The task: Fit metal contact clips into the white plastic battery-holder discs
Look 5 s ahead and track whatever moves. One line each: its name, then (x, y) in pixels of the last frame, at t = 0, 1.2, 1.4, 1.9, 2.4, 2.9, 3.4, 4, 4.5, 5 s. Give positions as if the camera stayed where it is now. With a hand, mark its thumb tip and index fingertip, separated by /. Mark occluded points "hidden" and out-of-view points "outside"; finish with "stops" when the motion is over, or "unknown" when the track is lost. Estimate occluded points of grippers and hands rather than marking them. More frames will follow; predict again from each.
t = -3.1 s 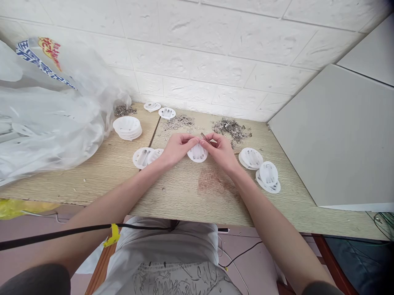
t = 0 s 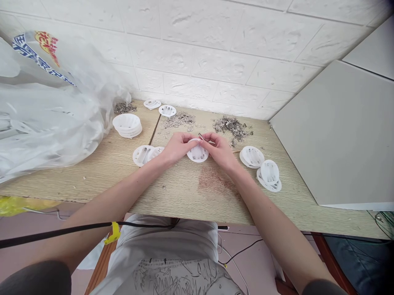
white plastic battery-holder disc: (198, 151) (194, 153) (194, 153) (195, 152) (193, 152) (192, 151) (192, 151) (201, 141) (200, 130) (200, 131)
metal tweezers: (206, 139) (204, 141) (204, 141) (205, 140) (205, 141) (205, 141) (205, 140) (215, 133) (213, 139) (211, 143)
left hand: (202, 141)/(203, 143) (196, 146)/(199, 144) (196, 147)/(199, 145) (196, 145)/(201, 143) (198, 145)/(200, 142) (197, 145)/(199, 143) (197, 144)/(199, 143) (207, 140)/(208, 132) (202, 125)/(202, 127) (203, 125)/(201, 129)
right hand: (197, 140)/(199, 141) (196, 143)/(196, 142) (196, 143)/(196, 143) (197, 142)/(198, 142) (198, 141)/(198, 142) (197, 140)/(198, 142) (197, 140)/(197, 142) (208, 131)/(207, 133) (209, 140)/(205, 138) (207, 142)/(207, 146)

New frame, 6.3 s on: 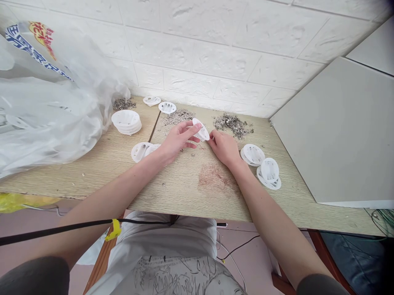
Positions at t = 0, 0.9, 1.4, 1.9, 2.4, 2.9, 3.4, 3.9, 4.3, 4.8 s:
white plastic battery-holder disc: (201, 129) (201, 130) (201, 131) (201, 130) (201, 130) (200, 131) (200, 131) (200, 131) (198, 134) (200, 138)
thin wooden stick: (236, 148) (236, 148) (236, 148) (236, 148) (236, 148) (221, 150) (214, 143) (212, 136) (212, 131) (204, 139)
left hand: (205, 123)/(202, 128) (205, 123)/(202, 129) (205, 124)/(203, 129) (204, 123)/(202, 129) (204, 124)/(201, 129) (205, 123)/(200, 130) (205, 124)/(201, 129) (205, 123)/(201, 130) (203, 124)/(201, 133) (209, 132)/(207, 135)
right hand: (207, 138)/(209, 141) (198, 142)/(201, 143) (199, 142)/(201, 144) (212, 139)/(209, 140) (227, 151)/(216, 148) (229, 151)/(219, 149) (223, 141)/(216, 143) (220, 136)/(215, 137) (217, 132)/(209, 129) (210, 139)/(201, 137)

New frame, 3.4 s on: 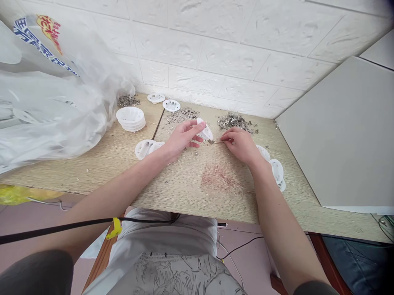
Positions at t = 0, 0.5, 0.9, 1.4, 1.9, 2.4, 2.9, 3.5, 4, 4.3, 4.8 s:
white plastic battery-holder disc: (205, 129) (205, 130) (203, 133) (204, 137) (204, 140) (205, 141) (205, 142) (205, 141) (205, 139) (205, 137) (206, 135)
thin wooden stick: (220, 142) (218, 135) (219, 129) (210, 137) hidden hidden hidden hidden hidden (210, 136) (214, 134)
left hand: (210, 122)/(206, 128) (211, 122)/(206, 128) (208, 122)/(206, 132) (214, 131)/(212, 134) (216, 138)/(212, 135) (217, 138)/(210, 134) (218, 139)/(211, 136) (217, 138)/(212, 137) (215, 134)/(212, 135) (212, 130)/(212, 135) (210, 124)/(211, 136)
right hand: (227, 140)/(219, 142) (225, 135)/(219, 137) (221, 131)/(214, 128) (214, 138)/(205, 136) (213, 140)/(207, 142) (214, 139)/(208, 144) (213, 140)/(212, 147) (211, 140)/(209, 144) (211, 139)/(209, 143) (211, 138)/(209, 142) (212, 137)/(207, 139)

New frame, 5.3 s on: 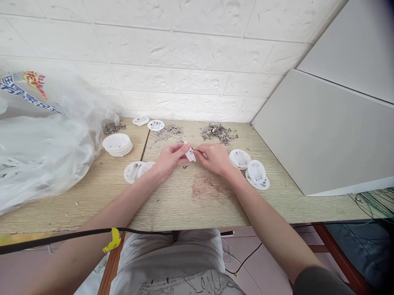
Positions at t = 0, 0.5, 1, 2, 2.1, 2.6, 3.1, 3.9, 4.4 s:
left hand: (191, 142)/(194, 149) (193, 143)/(193, 149) (191, 141)/(192, 147) (191, 141)/(192, 149) (192, 142)/(192, 150) (194, 144)/(193, 151) (196, 147)/(194, 152) (189, 146)/(191, 144) (189, 145)/(187, 144)
right hand: (196, 152)/(193, 155) (196, 151)/(195, 156) (196, 151)/(195, 157) (196, 151)/(196, 159) (196, 152)/(195, 159) (196, 153)/(198, 161) (197, 155)/(198, 162) (194, 147)/(192, 150) (186, 153)/(194, 151)

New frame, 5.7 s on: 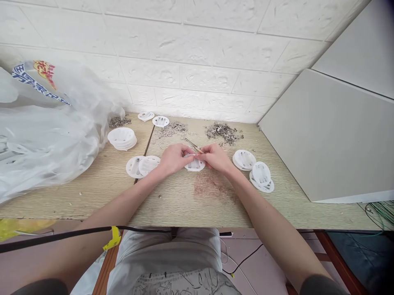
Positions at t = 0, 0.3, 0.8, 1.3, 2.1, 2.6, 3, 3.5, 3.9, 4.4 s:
white plastic battery-holder disc: (195, 163) (196, 165) (196, 166) (196, 168) (195, 164) (200, 161) (204, 161) (220, 159) (233, 158) (233, 158)
thin wooden stick: (200, 152) (201, 152) (200, 151) (199, 153) (202, 152) (206, 148) (207, 148) (217, 148) (206, 154) (197, 165)
left hand: (195, 156)/(194, 157) (196, 160)/(194, 158) (197, 160)/(193, 160) (194, 162)/(191, 160) (195, 157)/(192, 157) (194, 154)/(191, 160) (196, 153)/(191, 160) (196, 154)/(191, 161) (181, 150)/(182, 154) (162, 161)/(167, 160)
right hand: (196, 157)/(202, 162) (198, 160)/(203, 164) (197, 160)/(202, 162) (197, 162)/(202, 161) (194, 155)/(198, 159) (201, 150)/(204, 155) (204, 153)/(201, 152) (225, 154)/(220, 159) (209, 152)/(200, 153) (190, 165)/(186, 164)

